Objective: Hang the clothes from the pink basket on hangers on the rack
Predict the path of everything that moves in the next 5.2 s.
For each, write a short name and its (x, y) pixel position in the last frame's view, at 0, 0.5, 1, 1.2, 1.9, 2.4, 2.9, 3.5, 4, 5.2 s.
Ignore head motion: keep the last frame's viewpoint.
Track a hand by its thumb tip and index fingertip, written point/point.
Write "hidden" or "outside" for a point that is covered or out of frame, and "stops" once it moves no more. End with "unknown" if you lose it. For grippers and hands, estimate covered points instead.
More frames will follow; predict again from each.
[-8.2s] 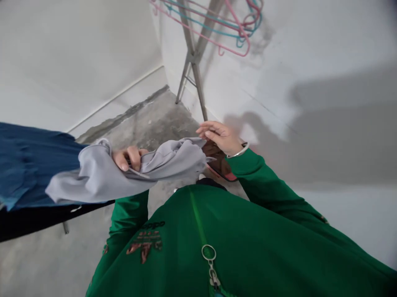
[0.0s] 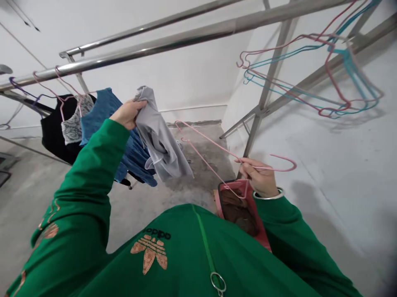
light gray garment: (161, 142) (169, 146) (189, 154) (195, 156) (184, 149) (172, 159) (175, 171) (172, 163) (169, 157) (181, 160)
pink hanger: (226, 162) (194, 156) (200, 143) (209, 137) (208, 105) (180, 116) (162, 149) (154, 147) (155, 132) (174, 136)
left hand: (149, 103)/(152, 100) (174, 116)/(176, 115) (188, 132)/(192, 131) (194, 135)/(197, 136) (187, 117)/(187, 113) (161, 131)/(153, 126) (145, 149)/(141, 146) (127, 146)/(127, 146) (128, 143)/(128, 135) (126, 126)/(128, 129)
right hand: (241, 163)/(234, 161) (199, 150)/(198, 154) (206, 134)/(207, 143) (211, 125)/(212, 129) unknown

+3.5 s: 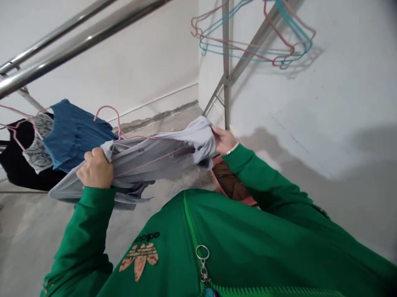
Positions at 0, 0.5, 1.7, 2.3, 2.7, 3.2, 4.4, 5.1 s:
light gray garment: (155, 158) (151, 153) (163, 152) (167, 145) (169, 153) (177, 163) (179, 188) (174, 181)
pink hanger: (133, 148) (128, 133) (148, 132) (159, 131) (169, 135) (165, 149) (185, 198) (185, 198)
left hand: (103, 156)/(104, 157) (103, 153)/(100, 145) (96, 137)/(100, 139) (129, 154)/(124, 147) (106, 154)/(107, 148) (147, 155)/(149, 153) (167, 193)/(175, 192) (166, 195)/(175, 193)
right hand: (209, 128)/(205, 134) (196, 140)/(192, 136) (201, 108)/(201, 111) unknown

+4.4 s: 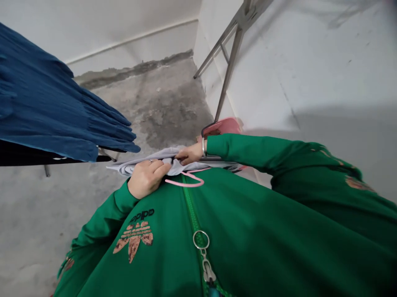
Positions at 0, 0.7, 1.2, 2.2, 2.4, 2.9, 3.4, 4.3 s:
light gray garment: (174, 162) (166, 153) (178, 154) (147, 112) (142, 118) (161, 134) (171, 127) (167, 116)
pink hanger: (185, 174) (183, 176) (175, 153) (126, 89) (124, 91) (139, 116) (156, 94) (159, 82)
left hand: (164, 169)/(172, 167) (161, 171)/(171, 168) (153, 157)/(163, 155) (101, 103)/(106, 92) (106, 104)/(111, 95) (130, 109)/(136, 105) (128, 108)/(131, 110) (197, 102)/(196, 111)
right hand: (180, 165)/(173, 162) (182, 153)/(176, 145) (167, 145)/(167, 146) (186, 81)/(187, 84) (171, 92)/(167, 82) (111, 57)/(137, 84) outside/(157, 32) outside

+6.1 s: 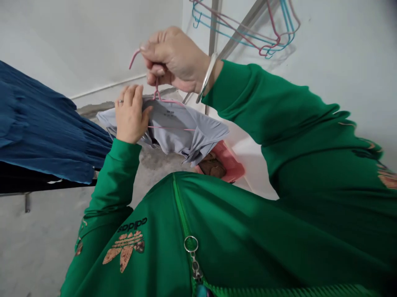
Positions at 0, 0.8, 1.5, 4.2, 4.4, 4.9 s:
light gray garment: (172, 132) (158, 133) (111, 124) (56, 115) stops
pink hanger: (158, 111) (133, 109) outside stops
khaki garment: (212, 167) (212, 167) hidden (209, 120) (197, 115) (124, 161)
left hand: (150, 109)/(143, 91) (113, 102)/(118, 94) (100, 167)/(102, 161) (190, 124)/(193, 132) (144, 106)/(166, 107) (126, 144)/(127, 136)
right hand: (137, 49)/(148, 61) (198, 117)/(197, 121) (81, 89)/(89, 97) (219, 131)/(206, 124) (204, 137)/(205, 114) (178, 123)/(173, 118)

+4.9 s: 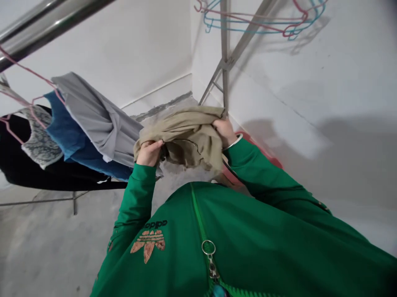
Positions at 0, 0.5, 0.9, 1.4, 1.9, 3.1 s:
khaki garment: (185, 136) (184, 161) (180, 164) (199, 154) (217, 139) (204, 138)
left hand: (163, 140)/(162, 134) (151, 138)/(155, 135) (212, 167)/(212, 166) (221, 168)/(223, 161) (199, 147)/(196, 136) (181, 114)/(183, 113)
right hand: (206, 116)/(201, 114) (199, 146)/(194, 131) (188, 163)/(189, 163) (197, 143)/(193, 143) (240, 109)/(235, 114) (219, 96)/(217, 88)

